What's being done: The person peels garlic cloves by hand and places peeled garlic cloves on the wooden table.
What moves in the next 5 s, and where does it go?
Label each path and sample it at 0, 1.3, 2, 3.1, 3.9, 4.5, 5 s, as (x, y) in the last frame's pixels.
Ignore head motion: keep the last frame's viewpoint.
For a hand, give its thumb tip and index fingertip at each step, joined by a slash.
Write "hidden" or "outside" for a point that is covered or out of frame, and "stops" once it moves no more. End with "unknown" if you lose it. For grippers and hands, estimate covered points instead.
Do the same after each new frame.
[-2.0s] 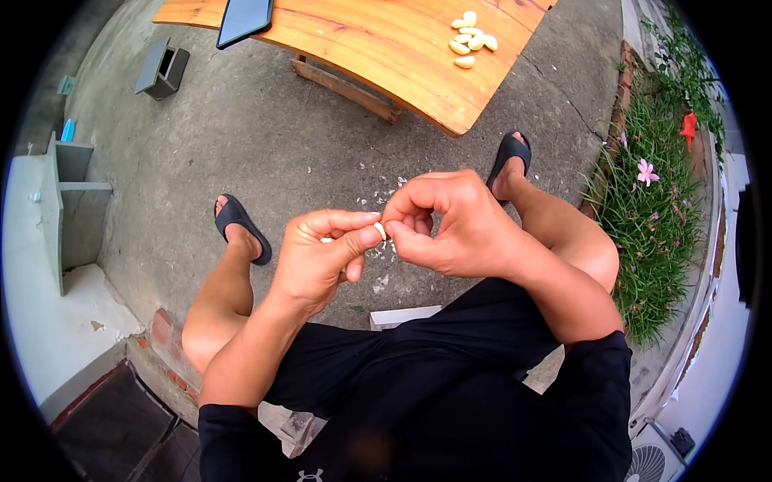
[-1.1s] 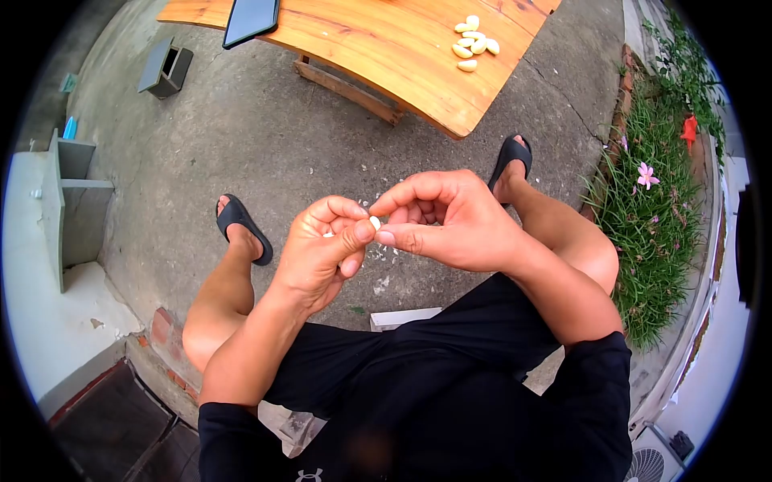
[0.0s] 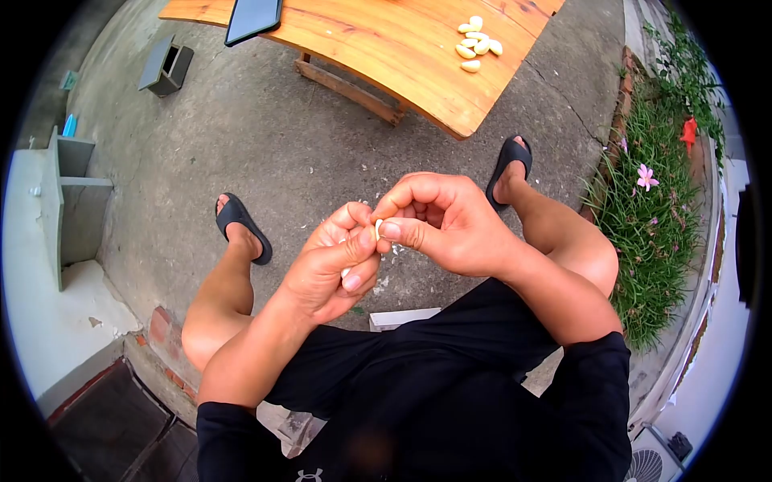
small garlic clove: (378, 229) (378, 217) (379, 216) (370, 211) (379, 219) stops
plump garlic clove: (346, 274) hidden hidden (341, 258) hidden hidden (344, 264)
left hand: (367, 231)/(368, 220) (373, 226)/(377, 205) (375, 226)/(376, 209) (361, 216)/(377, 207) (374, 229)/(372, 213) (373, 230)/(372, 212) (365, 223)/(376, 201)
right hand: (385, 218)/(381, 224) (390, 207)/(387, 219) (392, 222)/(387, 216) (398, 222)/(390, 210) (389, 222)/(389, 219) (390, 221)/(391, 221) (400, 209)/(403, 223)

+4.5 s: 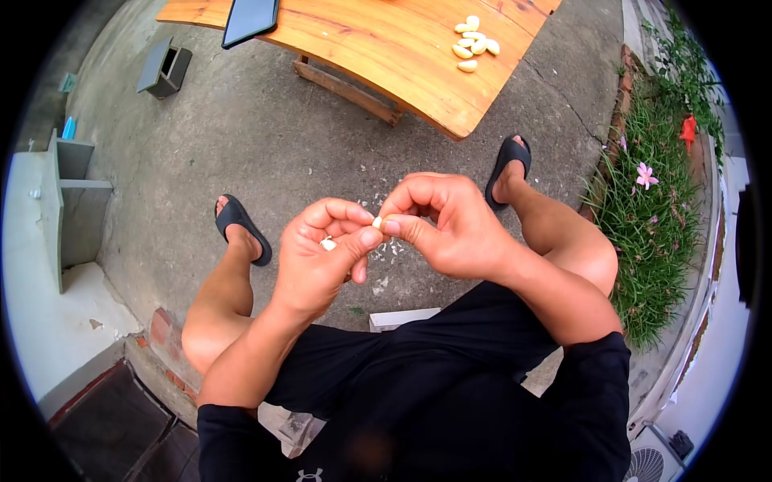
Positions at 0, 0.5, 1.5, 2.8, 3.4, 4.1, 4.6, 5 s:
small garlic clove: (378, 223) (376, 217) (367, 213) (479, 61) (473, 65) stops
plump garlic clove: hidden (341, 266) hidden (377, 202) (370, 190) (367, 181) (383, 200) (375, 198)
white garlic clove: (328, 243) (324, 239) (317, 230) (351, 195) (338, 199) (322, 204) (330, 215) (326, 212)
left hand: (370, 231)/(369, 213) (362, 225)/(373, 202) (353, 221)/(364, 195) (362, 204)/(384, 162) (364, 187)/(368, 137) (362, 189)/(370, 168) (373, 204)/(377, 192) (361, 197)/(376, 182)
right hand: (387, 222)/(388, 222) (397, 210)/(400, 224) (384, 223)/(379, 223) (497, 68)/(497, 60) (387, 205)/(381, 178) (391, 193)/(381, 178) (388, 211)/(401, 208) (388, 212)/(396, 205)

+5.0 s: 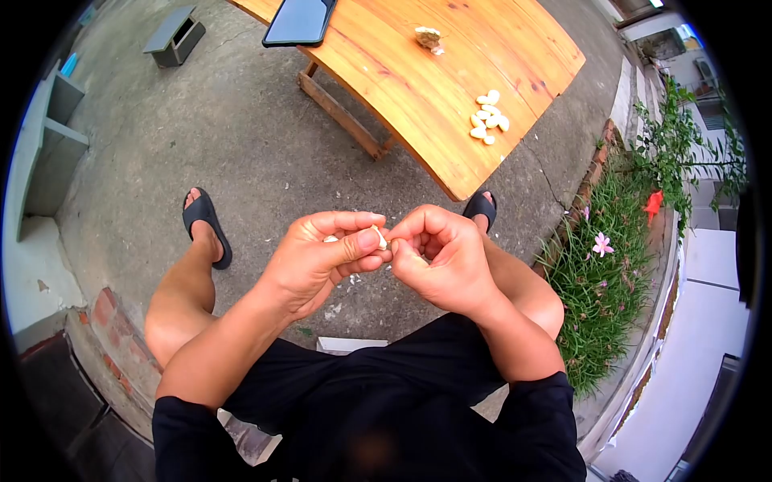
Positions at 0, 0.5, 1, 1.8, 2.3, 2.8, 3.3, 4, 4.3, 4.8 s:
plump garlic clove: (379, 237) (378, 248) (374, 245) (368, 255) (377, 236) (382, 242) (380, 237) stops
white garlic clove: (330, 240) (338, 253) (345, 266) (344, 274) (327, 248) stops
left hand: (369, 234)/(380, 222) (370, 240)/(386, 232) (366, 235)/(382, 230) (367, 229)/(372, 244) (372, 240)/(374, 231) (380, 248)/(379, 240) (375, 244)/(376, 234) (380, 250)/(378, 235) (376, 245)/(377, 233) (371, 240)/(376, 228)
right hand: (388, 252)/(396, 247) (395, 259)/(402, 254) (413, 248)/(417, 246) (383, 259)/(382, 252) (387, 245)/(386, 234) (391, 245)/(390, 240) (392, 242)/(389, 234) (395, 238)/(400, 231) (393, 242)/(399, 234) (392, 245)/(397, 242)

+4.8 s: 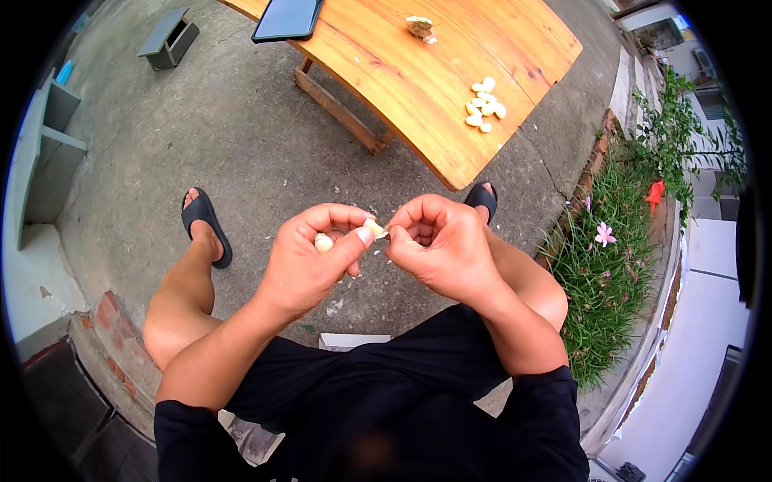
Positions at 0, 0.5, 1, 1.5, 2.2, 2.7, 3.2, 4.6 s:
plump garlic clove: (374, 228) (369, 223) (374, 230) (376, 245) (380, 240) (375, 239) (367, 226) (377, 245)
white garlic clove: (323, 242) (318, 237) (323, 246) hidden hidden hidden (329, 259) hidden
left hand: (367, 232)/(372, 219) (358, 222)/(367, 210) (365, 235)/(375, 220) (346, 252)/(373, 235) (368, 240)/(380, 227) (364, 238)/(375, 226) (353, 226)/(367, 217) (361, 241)/(372, 236)
right hand: (389, 237)/(394, 234) (403, 229)/(405, 226) (391, 239)/(390, 229) (386, 249)/(391, 245) (389, 244)/(396, 239) (399, 232)/(403, 230) (414, 227)/(416, 221) (406, 219)/(406, 224)

